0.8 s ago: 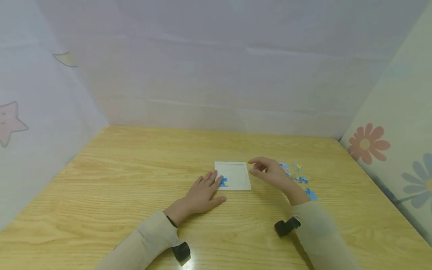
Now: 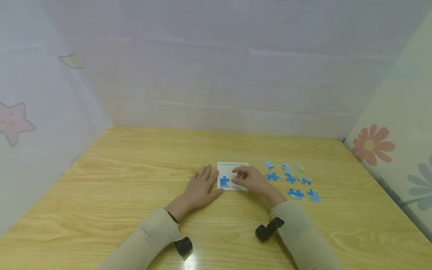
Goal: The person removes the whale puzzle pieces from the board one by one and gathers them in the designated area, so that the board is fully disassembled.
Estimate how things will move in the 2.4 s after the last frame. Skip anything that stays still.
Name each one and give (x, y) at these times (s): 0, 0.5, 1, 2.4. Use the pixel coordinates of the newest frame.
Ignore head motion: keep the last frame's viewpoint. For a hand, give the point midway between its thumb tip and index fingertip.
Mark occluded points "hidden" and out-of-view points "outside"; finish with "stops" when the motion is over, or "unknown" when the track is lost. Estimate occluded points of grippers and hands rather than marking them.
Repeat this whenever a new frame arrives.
blue corner puzzle piece: (225, 181) (225, 181) (225, 181) (233, 171)

